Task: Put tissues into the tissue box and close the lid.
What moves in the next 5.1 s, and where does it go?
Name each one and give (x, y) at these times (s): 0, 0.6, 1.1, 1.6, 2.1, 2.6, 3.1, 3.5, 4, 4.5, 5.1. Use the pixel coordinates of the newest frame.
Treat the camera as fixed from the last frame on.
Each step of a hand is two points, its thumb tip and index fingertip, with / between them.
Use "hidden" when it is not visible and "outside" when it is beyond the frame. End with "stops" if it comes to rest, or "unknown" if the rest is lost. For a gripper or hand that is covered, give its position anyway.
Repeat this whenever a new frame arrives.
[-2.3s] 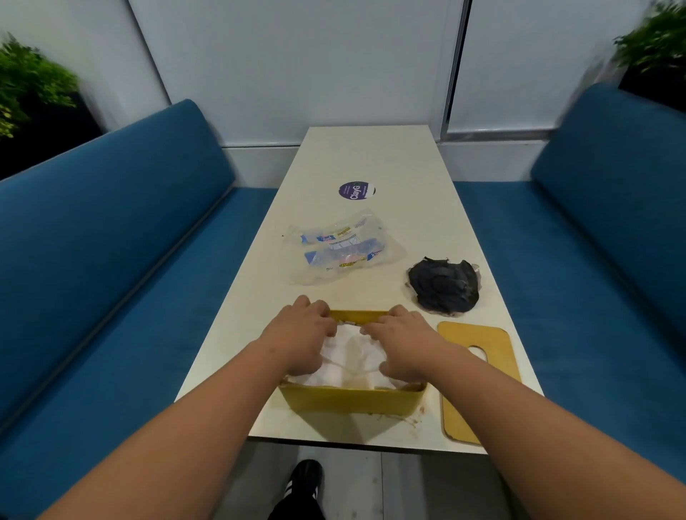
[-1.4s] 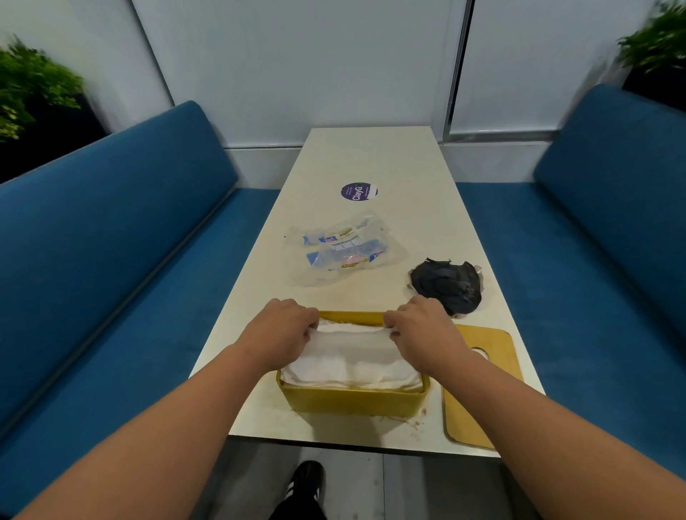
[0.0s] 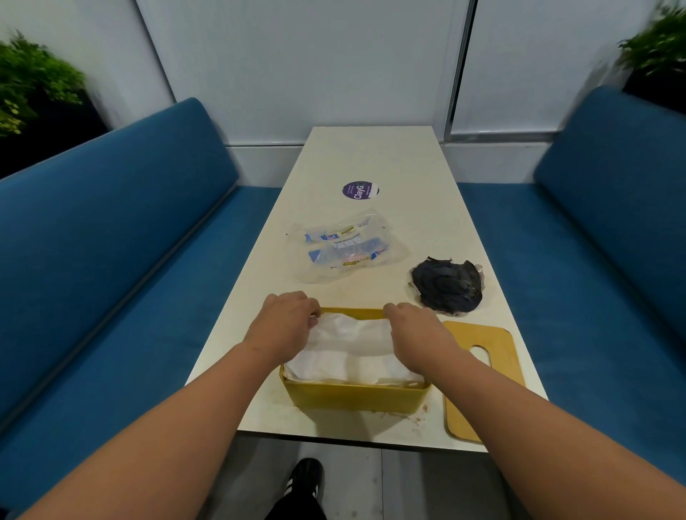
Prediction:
slotted wooden tissue box lid: (483, 377) (483, 377) (483, 377) (483, 377) (483, 377) (487, 382) (493, 329) (398, 323) (359, 343) stops
left hand: (314, 307)/(319, 308) (329, 334)/(336, 337) (336, 341)/(331, 344) (332, 342)/(332, 348) (387, 372)/(379, 303) (390, 391)/(387, 301) (401, 357)/(381, 286) (374, 294)/(361, 243) (341, 325)/(340, 292) (340, 331)/(339, 296) (311, 300)/(304, 293)
right hand: (398, 326)/(388, 316) (369, 343)/(358, 327) (374, 348)/(364, 345) (384, 347)/(376, 350) (419, 308)/(423, 292) (494, 376)/(517, 378) (494, 316)/(522, 314) (389, 305)/(381, 267) (371, 328)/(368, 297) (369, 332)/(366, 302) (409, 303)/(411, 294)

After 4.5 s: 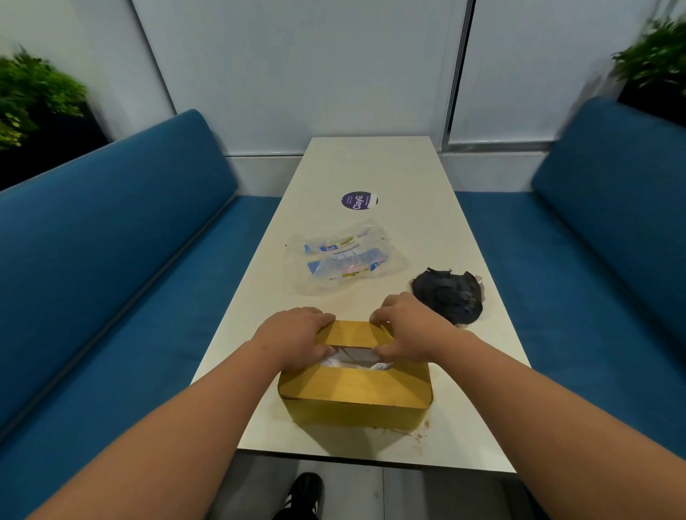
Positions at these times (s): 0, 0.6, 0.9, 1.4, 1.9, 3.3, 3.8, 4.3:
white tissues: (355, 359) (355, 359) (355, 359) (355, 359) (355, 359) (355, 359) (355, 359) (385, 354)
left hand: (339, 345)/(338, 310) (310, 314)/(303, 306) (301, 319)/(305, 309) (303, 316)/(304, 305) (333, 327)/(308, 306) (325, 322)/(304, 305) (322, 317)/(321, 299) (383, 353)/(383, 349)
right hand: (369, 347)/(365, 316) (409, 316)/(411, 307) (416, 326)/(406, 314) (413, 316)/(405, 307) (405, 316)/(401, 310) (397, 319)/(401, 309) stops

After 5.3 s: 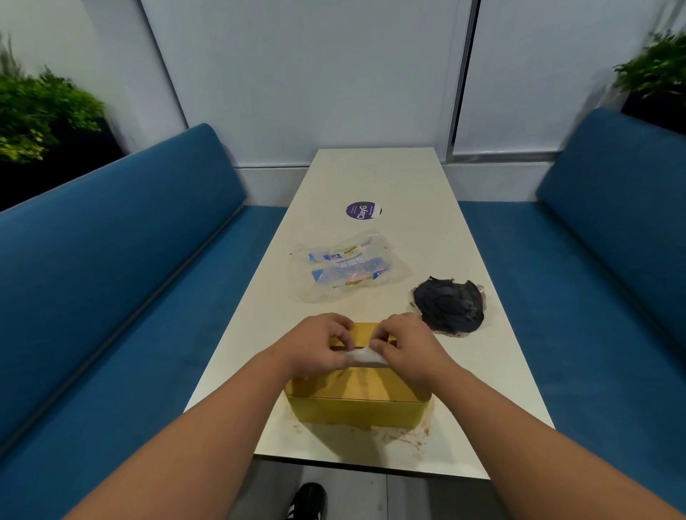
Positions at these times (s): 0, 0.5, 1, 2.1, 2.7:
white tissues: (363, 357) (356, 347) (360, 344) stops
left hand: (355, 357)/(356, 349) (343, 336)/(345, 335) (352, 354)/(340, 318) (351, 353)/(339, 326) (348, 341)/(342, 340)
right hand: (370, 340)/(370, 343) (369, 332)/(368, 335) (370, 320)/(368, 324) (371, 331)/(373, 326) (376, 330)/(377, 329)

